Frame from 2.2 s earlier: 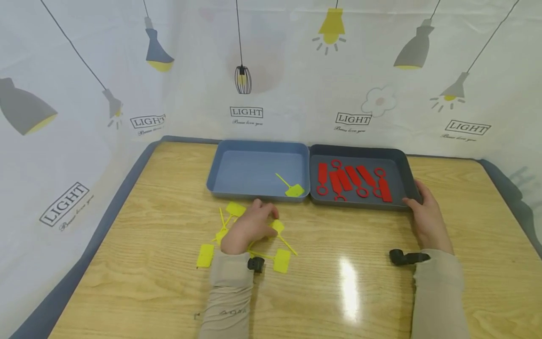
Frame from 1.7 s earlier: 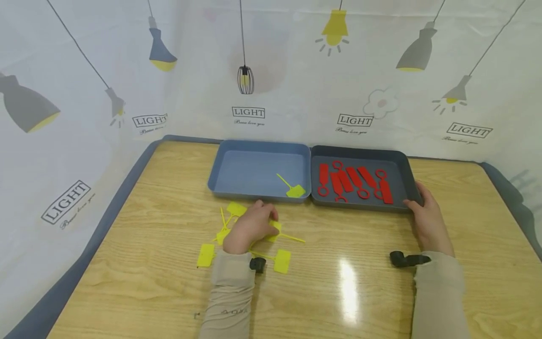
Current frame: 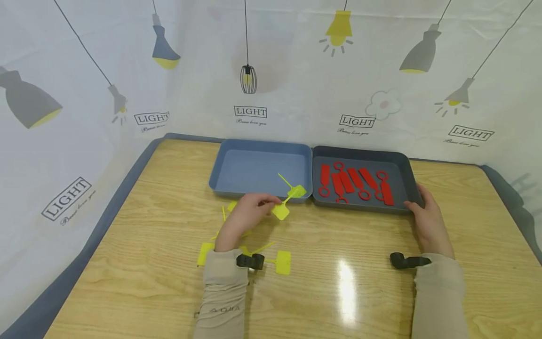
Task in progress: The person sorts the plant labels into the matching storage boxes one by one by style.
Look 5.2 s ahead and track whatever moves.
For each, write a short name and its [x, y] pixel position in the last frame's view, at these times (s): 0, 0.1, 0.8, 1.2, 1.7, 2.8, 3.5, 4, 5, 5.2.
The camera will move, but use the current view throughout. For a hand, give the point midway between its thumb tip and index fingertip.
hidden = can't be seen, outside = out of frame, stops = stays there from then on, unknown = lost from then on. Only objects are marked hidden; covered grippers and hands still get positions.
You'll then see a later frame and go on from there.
yellow T-shaped plant label: [280, 211] [281, 205] [274, 185] [273, 186] [272, 187] [274, 190] [274, 193] [281, 189] stops
left hand: [279, 202] [278, 198] [273, 187] [273, 189] [272, 188] [275, 191] [274, 191] [273, 187] [251, 196] [240, 198]

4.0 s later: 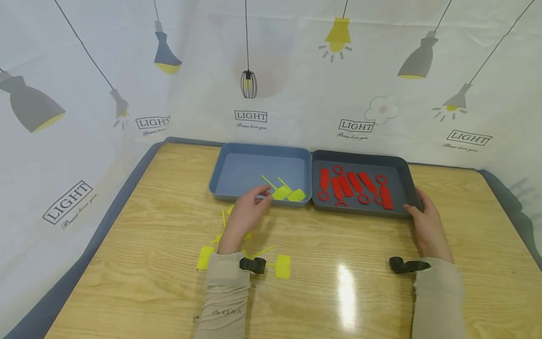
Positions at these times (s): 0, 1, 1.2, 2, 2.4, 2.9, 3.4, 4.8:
yellow T-shaped plant label: hidden [228, 239] [228, 239] [227, 238] [246, 225] [247, 213] [248, 214] [269, 198]
yellow T-shaped plant label: [230, 210] [230, 210] [230, 210] [230, 210] [241, 208] stops
left hand: [273, 191] [251, 200] [240, 202] [224, 211] [226, 218] [227, 221] [224, 224] [248, 208]

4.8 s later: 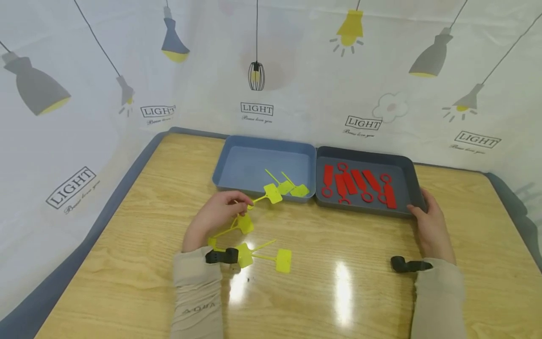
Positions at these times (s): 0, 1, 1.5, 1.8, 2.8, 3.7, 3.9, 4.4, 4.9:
yellow T-shaped plant label: [273, 193] [265, 169] stops
yellow T-shaped plant label: [248, 201] [248, 201] [248, 201] [248, 201] [248, 201] [248, 201] [247, 201] [248, 205] [250, 212]
left hand: [252, 202] [262, 184] [266, 184] [267, 184] [270, 185] [247, 199] [242, 205] [235, 214] [232, 218]

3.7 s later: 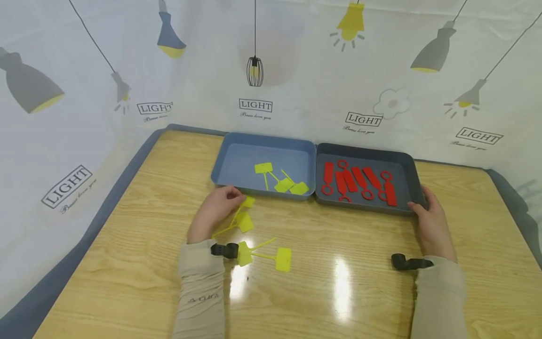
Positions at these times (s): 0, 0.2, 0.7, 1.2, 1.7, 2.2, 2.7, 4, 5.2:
yellow T-shaped plant label: [248, 202] [246, 200] [246, 203] [248, 211] [249, 212] [251, 213] [246, 210] [252, 172] [255, 157]
left hand: [246, 197] [241, 203] [234, 213] [231, 217] [228, 220] [230, 220] [231, 221] [236, 191] [247, 174]

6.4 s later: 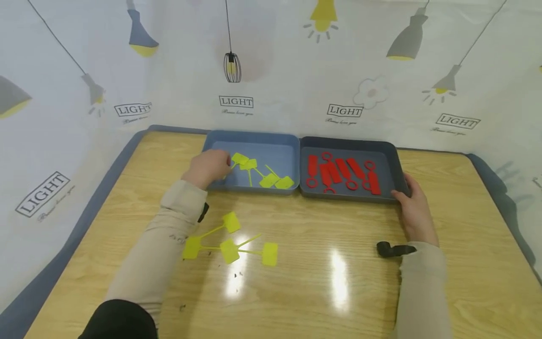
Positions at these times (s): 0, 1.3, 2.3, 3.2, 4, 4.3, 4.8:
yellow T-shaped plant label: [231, 222] [231, 222] [234, 220] [225, 209] [229, 179] [230, 171] [224, 157]
left hand: [231, 170] [216, 219] [206, 229] [199, 222] [206, 201] [209, 195] [212, 185]

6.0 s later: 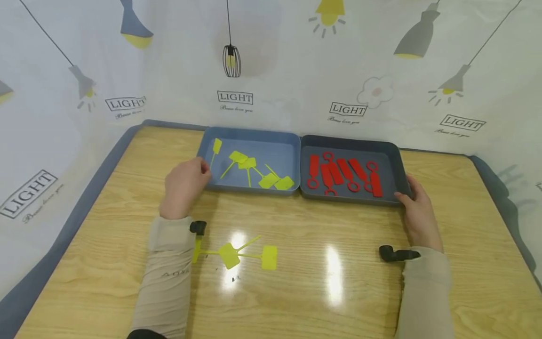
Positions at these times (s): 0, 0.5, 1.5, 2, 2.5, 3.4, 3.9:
yellow T-shaped plant label: [217, 146] [219, 147] [220, 155] stops
left hand: [211, 174] [211, 174] [215, 172] [216, 172] [215, 170] [233, 218] [245, 242]

